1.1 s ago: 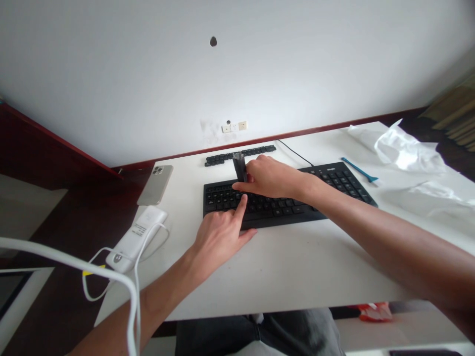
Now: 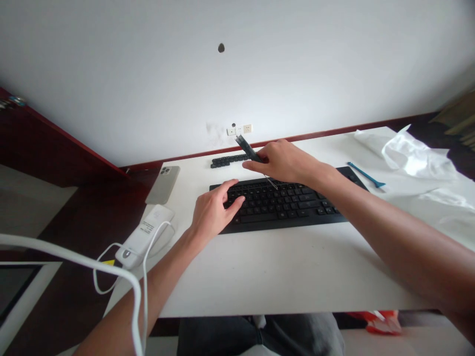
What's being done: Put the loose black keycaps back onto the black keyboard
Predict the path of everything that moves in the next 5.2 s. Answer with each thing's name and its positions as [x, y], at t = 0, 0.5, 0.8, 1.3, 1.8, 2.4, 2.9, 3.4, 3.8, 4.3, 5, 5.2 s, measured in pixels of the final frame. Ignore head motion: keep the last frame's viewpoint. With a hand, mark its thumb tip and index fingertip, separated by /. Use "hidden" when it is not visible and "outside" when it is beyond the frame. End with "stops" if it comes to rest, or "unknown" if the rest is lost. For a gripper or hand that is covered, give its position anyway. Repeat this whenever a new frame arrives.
black keycap puller tool: [251, 152] [233, 172] [208, 164] [190, 166] [190, 165] [190, 164] [189, 164] [191, 163] [192, 164] [197, 161] [225, 156] [250, 150]
black keycap: hidden [226, 190] [233, 188] [243, 184] [253, 171] [250, 171] [237, 167] [233, 164] stops
left hand: [241, 197]/[237, 180] [230, 189]/[228, 167] [206, 176]/[212, 172] [191, 166]/[196, 171] [196, 169]/[195, 171] [195, 170]/[197, 173] [194, 170]/[197, 174] [196, 171]/[199, 174] [197, 172]/[200, 175] [200, 171]/[203, 170] [212, 176]/[210, 166] [216, 181]/[216, 168]
right hand: [246, 165]/[264, 173] [230, 190]/[228, 185] [245, 195]/[244, 194] [244, 189]/[243, 187] [253, 172]/[252, 171] [255, 172]/[252, 174] [240, 171]/[237, 168] [238, 168]/[233, 165] [241, 169]/[234, 169] [235, 170]/[230, 170] [224, 158]/[224, 157] [248, 151]/[247, 152]

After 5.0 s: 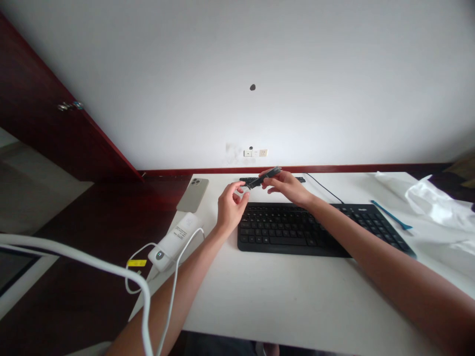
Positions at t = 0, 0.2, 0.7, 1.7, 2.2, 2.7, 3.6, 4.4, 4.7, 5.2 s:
black keycap puller tool: [263, 178] [287, 176] [309, 189] [302, 196] [301, 198] [303, 200] [270, 195] [293, 199] [300, 195] [302, 193]
left hand: [248, 194]/[247, 185] [251, 198]/[253, 187] [294, 249]/[285, 217] [291, 255]/[283, 217] [291, 252]/[285, 218] [288, 251]/[286, 223] [271, 220]/[273, 225] [274, 230]/[280, 224] [274, 231]/[280, 223] [273, 227]/[278, 220]
right hand: [264, 179]/[260, 178] [287, 177]/[282, 177] [308, 188]/[304, 186] [302, 195]/[302, 192] [301, 201]/[294, 198] [305, 203]/[291, 204] [272, 204]/[279, 207] [290, 204]/[287, 206] [298, 200]/[291, 202] [289, 199]/[294, 202]

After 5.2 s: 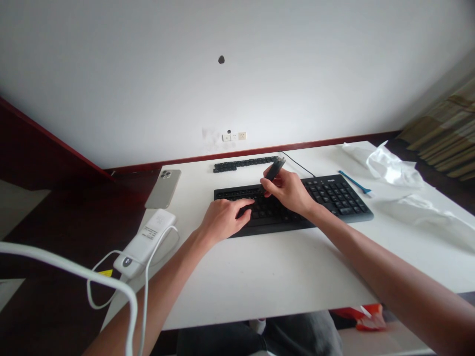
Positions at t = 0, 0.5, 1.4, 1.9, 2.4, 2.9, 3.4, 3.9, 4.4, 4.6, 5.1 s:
black keycap puller tool: [273, 172] [283, 178] [273, 189] [262, 186] [261, 180] [262, 179] [260, 177] [260, 175] [286, 191] [290, 186] [288, 187]
right hand: [261, 180]/[266, 182] [265, 188]/[274, 193] [260, 202]/[257, 199] [254, 203]/[255, 200] [255, 200]/[254, 197] [255, 199]/[255, 197] [255, 196]/[257, 197] [256, 196]/[257, 197] [262, 191]/[261, 191] [263, 184]/[265, 193] [260, 189]/[264, 200]

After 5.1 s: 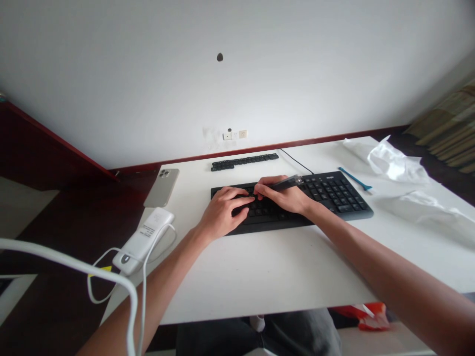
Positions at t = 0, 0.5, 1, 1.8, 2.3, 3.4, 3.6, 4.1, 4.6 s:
black keycap puller tool: [283, 185] [281, 185] [264, 179] [278, 186] [280, 184] [249, 185] [239, 183] [271, 182] [284, 180]
left hand: [246, 207]/[256, 200] [242, 201]/[250, 196] [250, 214]/[258, 204] [262, 233]/[256, 199] unknown
right hand: [255, 187]/[260, 198] [255, 189]/[259, 197] [243, 189]/[262, 197] [253, 192]/[255, 199] [256, 194]/[254, 197] [240, 193]/[251, 199] [236, 192]/[248, 197] [249, 193]/[256, 202] [255, 181]/[256, 187]

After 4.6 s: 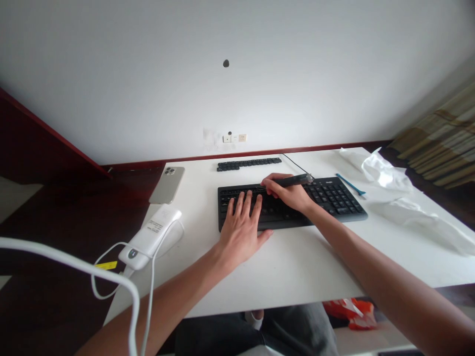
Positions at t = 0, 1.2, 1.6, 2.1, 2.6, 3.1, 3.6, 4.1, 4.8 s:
black keycap puller tool: [291, 181] [272, 178] [271, 181] [271, 181] [259, 190] [208, 167] stops
black keycap: hidden [249, 191] [251, 193] [249, 190] [253, 184] [257, 179] [259, 175] [244, 174] [243, 172]
left hand: [271, 230]/[262, 196] [250, 192]/[252, 194] [253, 194]/[252, 198] [252, 192]/[248, 193] [253, 198]/[254, 177] [216, 172]/[216, 170] unknown
right hand: [264, 181]/[263, 187] [273, 173]/[269, 177] [272, 178]/[266, 181] [273, 176]/[268, 182] [259, 198]/[254, 179] [259, 202]/[255, 200] [261, 177]/[258, 176] [245, 175]/[244, 175] [248, 174]/[244, 175]

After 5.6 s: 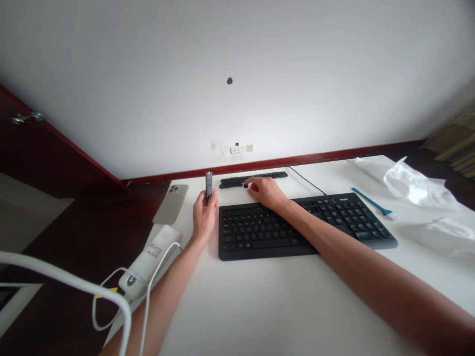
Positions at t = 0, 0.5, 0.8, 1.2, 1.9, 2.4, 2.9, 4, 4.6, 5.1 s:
black keycap puller tool: [209, 188] [203, 185] [199, 179] [196, 174] [200, 172] stops
left hand: [217, 193]/[217, 192] [211, 190]/[211, 190] [209, 183]/[209, 185] [203, 175]/[205, 180] [208, 173]/[210, 180] stops

